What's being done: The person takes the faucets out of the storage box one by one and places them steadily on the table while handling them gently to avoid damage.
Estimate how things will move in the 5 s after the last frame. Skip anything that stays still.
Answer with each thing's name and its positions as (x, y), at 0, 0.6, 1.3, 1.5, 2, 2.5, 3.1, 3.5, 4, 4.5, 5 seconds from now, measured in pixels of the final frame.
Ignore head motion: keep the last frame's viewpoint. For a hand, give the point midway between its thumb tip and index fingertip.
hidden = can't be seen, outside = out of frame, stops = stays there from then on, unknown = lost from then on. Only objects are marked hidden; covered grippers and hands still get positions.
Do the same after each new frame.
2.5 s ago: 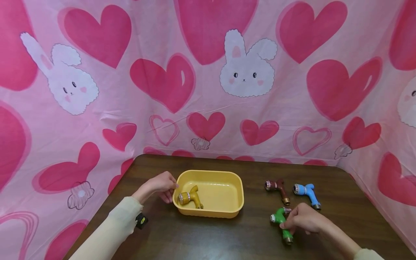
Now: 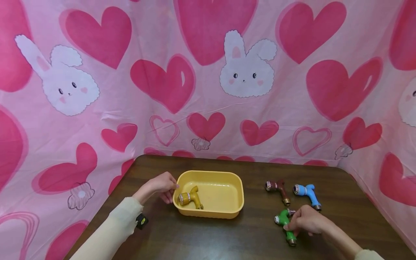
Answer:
right hand: (292, 233) (292, 233) (292, 233) (292, 233) (295, 232) (295, 231) (295, 230) (294, 226) (291, 220) (284, 214) (277, 211)

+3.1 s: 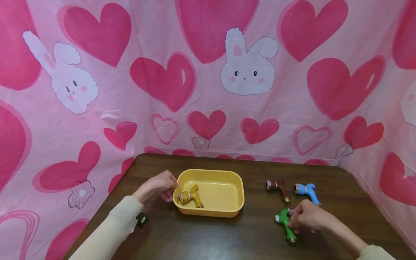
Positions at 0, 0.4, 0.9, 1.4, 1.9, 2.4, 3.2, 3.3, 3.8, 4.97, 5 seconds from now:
right hand: (295, 229) (294, 225) (291, 219) (284, 213) (277, 210) (267, 206) (251, 200) (249, 199) (243, 196) (232, 192) (232, 192)

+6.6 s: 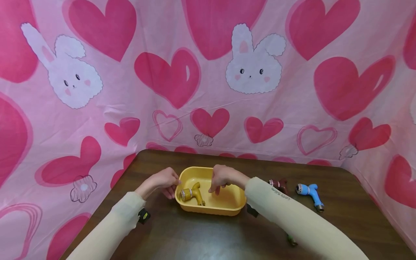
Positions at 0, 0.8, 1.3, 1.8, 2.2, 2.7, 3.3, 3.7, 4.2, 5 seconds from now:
yellow faucet: (194, 193) (194, 193) (194, 192) (194, 193) (197, 192) (203, 191) stops
right hand: (212, 193) (202, 200) (199, 202) (199, 203) (204, 201) (209, 200) (213, 198) stops

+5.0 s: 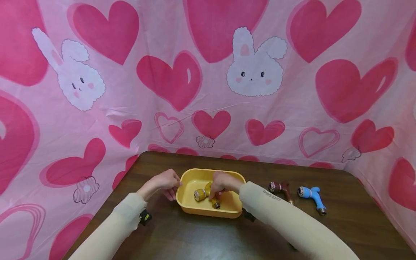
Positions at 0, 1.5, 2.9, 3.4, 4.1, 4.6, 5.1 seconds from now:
yellow faucet: (207, 192) (210, 188) (219, 191) (222, 191) (227, 192) (231, 193) (235, 193)
right hand: (212, 200) (215, 196) (225, 199) (229, 200) (234, 201) (237, 202) (242, 202)

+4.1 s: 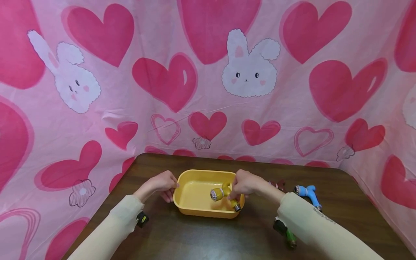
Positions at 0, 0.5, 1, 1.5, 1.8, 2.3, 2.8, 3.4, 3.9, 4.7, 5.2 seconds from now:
yellow faucet: (224, 192) (228, 193) (232, 193) (235, 194) (237, 194) (241, 194) (245, 195) (250, 197) (255, 199) (262, 202) (267, 204)
right hand: (232, 200) (235, 202) (239, 202) (242, 203) (245, 204) (248, 204) (253, 206) (258, 209) (262, 210) (269, 215) (275, 216)

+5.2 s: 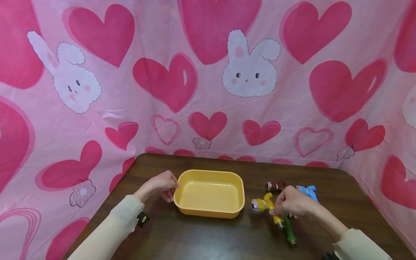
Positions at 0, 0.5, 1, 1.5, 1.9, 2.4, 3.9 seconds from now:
yellow faucet: (268, 204) (272, 206) (278, 207) (284, 209) (288, 211) (294, 214) hidden
right hand: (276, 217) (280, 219) (286, 220) (294, 223) (299, 224) (305, 227) unknown

